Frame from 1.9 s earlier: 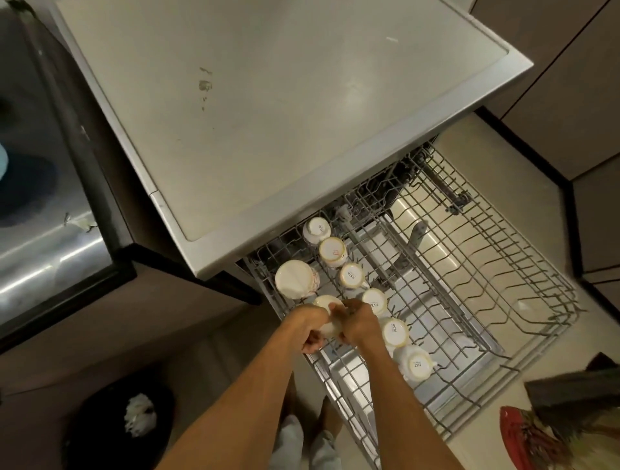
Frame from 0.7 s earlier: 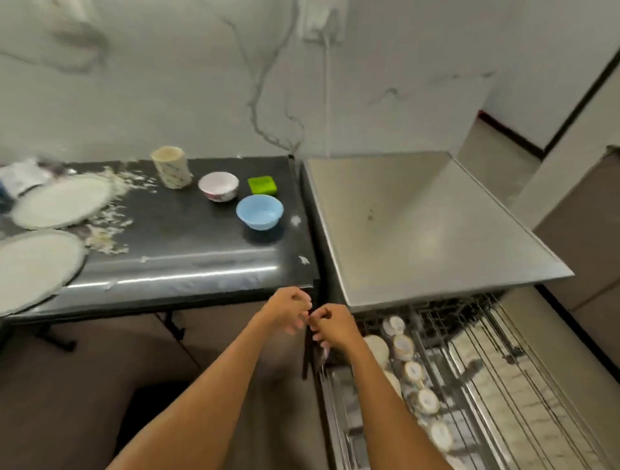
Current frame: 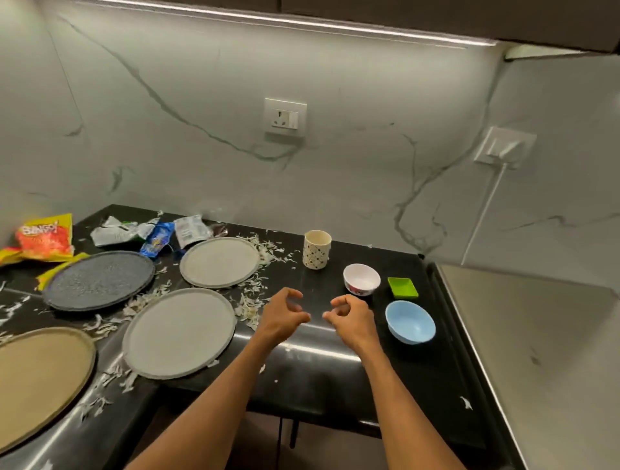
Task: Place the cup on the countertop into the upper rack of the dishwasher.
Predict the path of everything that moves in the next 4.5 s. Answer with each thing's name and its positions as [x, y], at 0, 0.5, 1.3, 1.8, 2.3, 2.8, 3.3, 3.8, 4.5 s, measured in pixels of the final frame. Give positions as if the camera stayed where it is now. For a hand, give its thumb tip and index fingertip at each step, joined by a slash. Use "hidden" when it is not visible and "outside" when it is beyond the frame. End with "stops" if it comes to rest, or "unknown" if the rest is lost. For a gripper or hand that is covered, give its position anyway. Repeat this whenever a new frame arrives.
cream mug with black lattice pattern: [317, 249] [317, 249] [312, 249] [308, 245] [317, 237] [348, 254] [391, 303] [440, 373] outside
left hand: [310, 317]/[303, 298] [314, 270]/[296, 245] [316, 260]/[305, 237] [313, 255]/[301, 233] [323, 243]/[309, 225] [363, 266]/[338, 237] [400, 328]/[380, 288] [460, 418]/[423, 348] outside
right hand: [325, 315]/[330, 305] [316, 266]/[328, 249] [316, 258]/[323, 240] [312, 253]/[317, 236] [315, 253]/[326, 230] [344, 277]/[360, 245] [388, 337]/[405, 293] [426, 413]/[449, 357] outside

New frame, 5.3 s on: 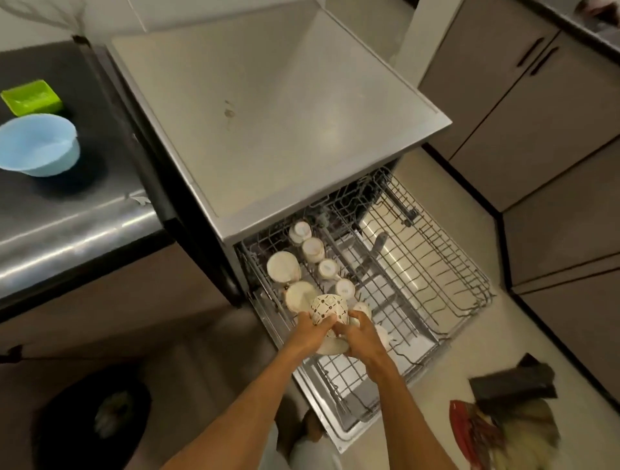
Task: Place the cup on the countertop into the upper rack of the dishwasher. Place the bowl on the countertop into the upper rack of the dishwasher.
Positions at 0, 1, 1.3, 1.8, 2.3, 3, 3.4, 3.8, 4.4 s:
cream mug with black lattice pattern: [329, 316] [326, 348] [325, 345] [324, 339] stops
light blue bowl: [38, 144] [38, 144] [38, 144] [38, 144] [38, 144] [38, 144] [45, 145] [32, 135] [67, 164]
left hand: [336, 315]/[316, 314] [343, 321]/[316, 317] [340, 325]/[319, 318] [298, 291]/[291, 288] [55, 245]/[49, 242] outside [29, 180]/outside [49, 167]/outside [76, 210]/[51, 140]
right hand: [330, 321]/[336, 311] [338, 326]/[334, 338] [339, 324]/[338, 341] [303, 304]/[311, 310] [93, 236]/[91, 240] [52, 195]/[71, 136] [74, 176]/[71, 118] [49, 171]/[43, 115] [62, 191]/[90, 136]

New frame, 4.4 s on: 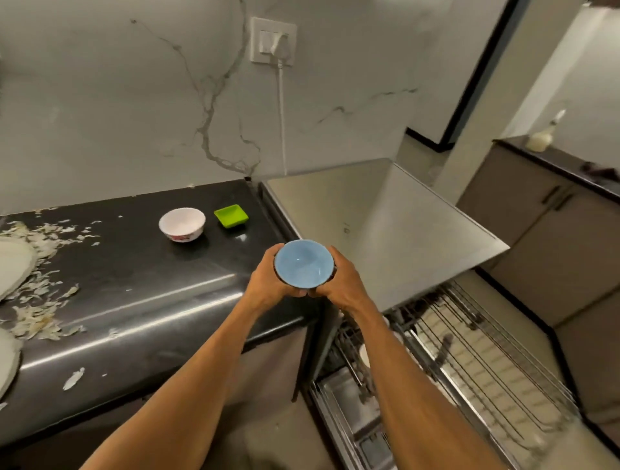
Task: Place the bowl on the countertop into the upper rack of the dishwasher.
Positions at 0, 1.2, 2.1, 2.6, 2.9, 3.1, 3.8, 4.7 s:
light blue bowl: [304, 265] [477, 341] [454, 323] [442, 329] stops
left hand: [313, 295]/[292, 249] [498, 358]/[463, 325] [461, 308]/[443, 316] [446, 320]/[431, 322] [447, 321]/[431, 321] [447, 321]/[429, 316] [459, 318]/[449, 331] [256, 280]/[239, 280]
right hand: [299, 281]/[314, 248] [501, 357]/[501, 342] [466, 321]/[469, 331] [454, 326]/[457, 333] [455, 331]/[461, 336] [455, 334]/[461, 339] [456, 325]/[458, 333] [263, 285]/[271, 267]

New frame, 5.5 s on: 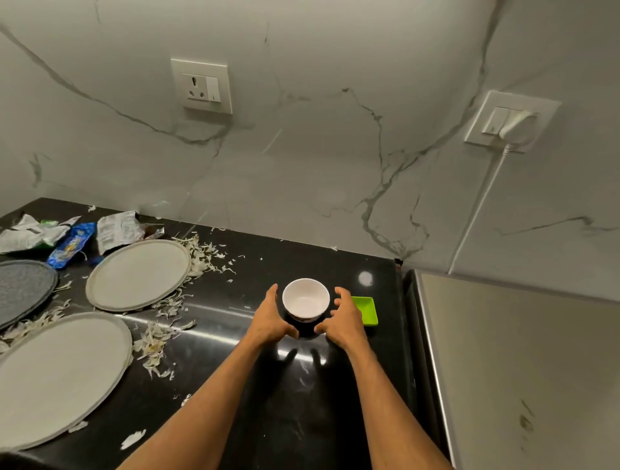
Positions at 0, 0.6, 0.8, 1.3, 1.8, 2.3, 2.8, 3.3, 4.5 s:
white bowl with red floral pattern: [305, 299] [305, 301] [321, 297] [457, 412] outside outside outside outside outside
left hand: [298, 337]/[273, 286] [304, 327]/[293, 286] [322, 329]/[310, 284] outside/[446, 399] outside outside outside outside outside
right hand: [313, 333]/[336, 289] [310, 328]/[319, 298] [326, 325]/[341, 288] outside/[491, 430] outside outside outside outside outside

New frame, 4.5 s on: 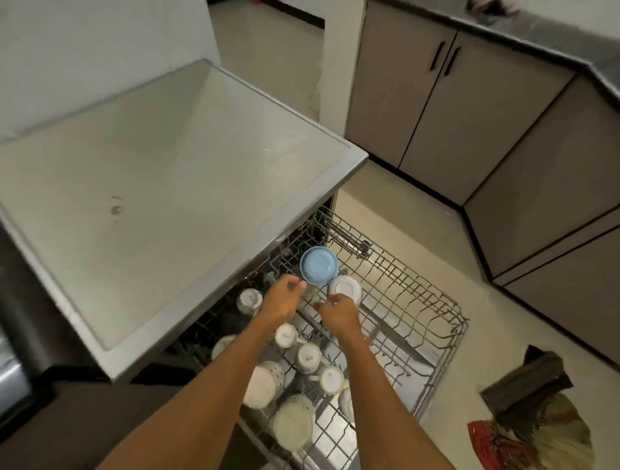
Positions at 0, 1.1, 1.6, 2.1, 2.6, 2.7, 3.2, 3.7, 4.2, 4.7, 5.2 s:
small green square bowl: outside outside outside outside outside outside outside [59, 383] [308, 372] [375, 340] [381, 327]
left hand: [303, 282]/[300, 284] outside outside outside outside outside outside [54, 446]/[39, 341] [303, 413]/[288, 330] [372, 363]/[358, 317] [379, 321]/[365, 321]
right hand: [315, 302]/[325, 300] outside outside outside outside outside outside [88, 413]/[100, 339] [314, 425]/[320, 343] [375, 365]/[386, 327] [388, 335]/[390, 327]

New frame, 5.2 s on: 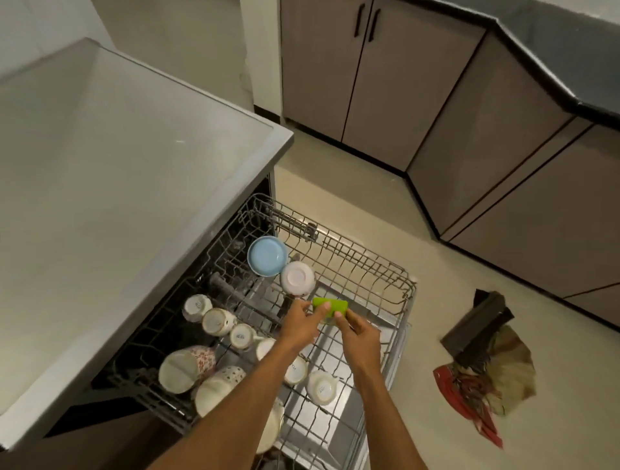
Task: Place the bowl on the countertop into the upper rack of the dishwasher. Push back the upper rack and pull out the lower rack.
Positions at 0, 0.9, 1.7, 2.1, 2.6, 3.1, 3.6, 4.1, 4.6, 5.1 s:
grey wire upper dishwasher rack: [271, 329] [271, 329] [271, 329] [271, 329] [271, 329] [271, 329] [271, 329] [295, 320] [281, 319] [230, 283]
left hand: [328, 302]/[317, 304] [319, 313]/[326, 303] [301, 319]/[303, 298] [281, 347]/[278, 331] [263, 440]/[250, 426] outside outside outside outside [240, 430]/[237, 429]
right hand: [337, 313]/[339, 306] [334, 302]/[334, 308] [330, 314]/[330, 309] [324, 335]/[324, 332] [335, 398]/[335, 394] [366, 407]/[372, 400] [375, 379]/[376, 372] [370, 386]/[381, 359] [357, 380]/[361, 361] [292, 339]/[302, 317]

